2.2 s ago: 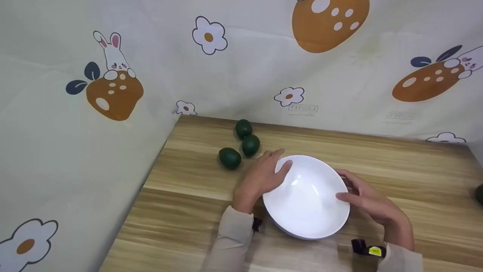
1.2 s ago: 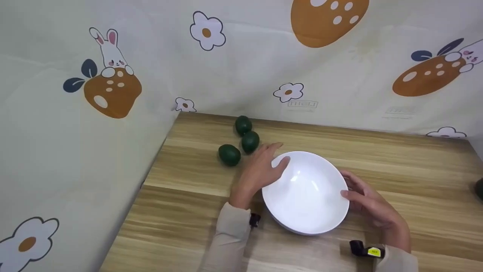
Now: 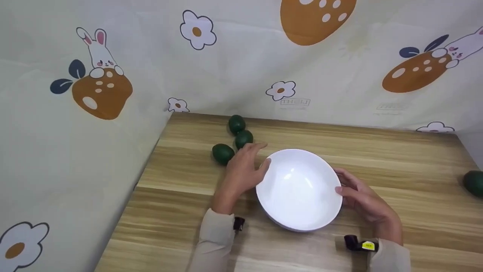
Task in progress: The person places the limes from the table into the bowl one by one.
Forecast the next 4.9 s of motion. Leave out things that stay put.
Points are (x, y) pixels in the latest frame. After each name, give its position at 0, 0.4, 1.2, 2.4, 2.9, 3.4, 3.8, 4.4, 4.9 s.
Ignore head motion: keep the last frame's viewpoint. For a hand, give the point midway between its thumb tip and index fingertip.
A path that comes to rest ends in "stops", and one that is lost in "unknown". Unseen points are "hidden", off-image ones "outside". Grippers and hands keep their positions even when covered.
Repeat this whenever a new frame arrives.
left hand: (266, 154) (263, 155) (249, 157) (237, 153) (237, 153) (232, 154) (230, 155) stops

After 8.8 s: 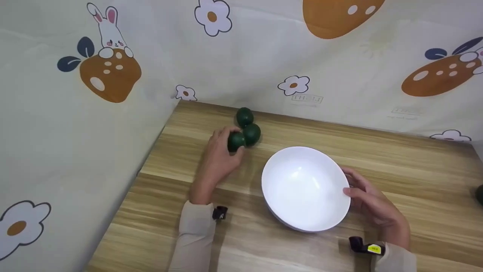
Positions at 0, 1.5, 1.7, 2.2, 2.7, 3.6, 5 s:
dark green lime: (235, 141) (247, 142) (248, 143) (251, 143) (255, 144) (260, 148) (272, 155)
left hand: (238, 142) (249, 141) (250, 143) (253, 143) (257, 144) (262, 147) (276, 156)

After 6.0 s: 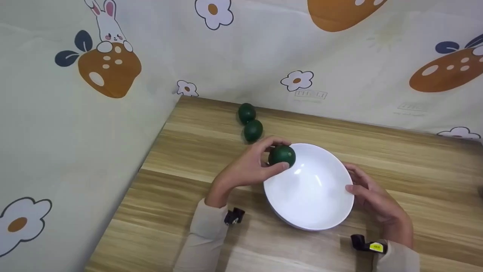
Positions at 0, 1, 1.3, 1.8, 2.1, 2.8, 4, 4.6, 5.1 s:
dark green lime: (282, 157) (286, 157) (290, 159) (291, 160) (291, 163) (296, 168) (296, 182) stops
left hand: (286, 158) (290, 160) (293, 162) (296, 165) (298, 167) (302, 173) (300, 173) (299, 171) (299, 168)

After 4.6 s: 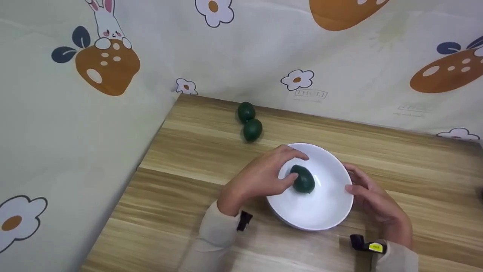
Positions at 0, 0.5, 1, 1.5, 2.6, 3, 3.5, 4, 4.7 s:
left hand: (299, 171) (298, 167) (296, 164) (290, 156) (280, 142) (277, 140) (275, 140) (272, 138) (268, 137)

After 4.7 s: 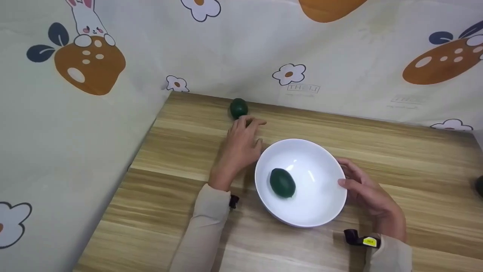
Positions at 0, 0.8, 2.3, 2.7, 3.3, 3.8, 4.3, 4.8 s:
left hand: (261, 133) (255, 131) (251, 132) (250, 132) stops

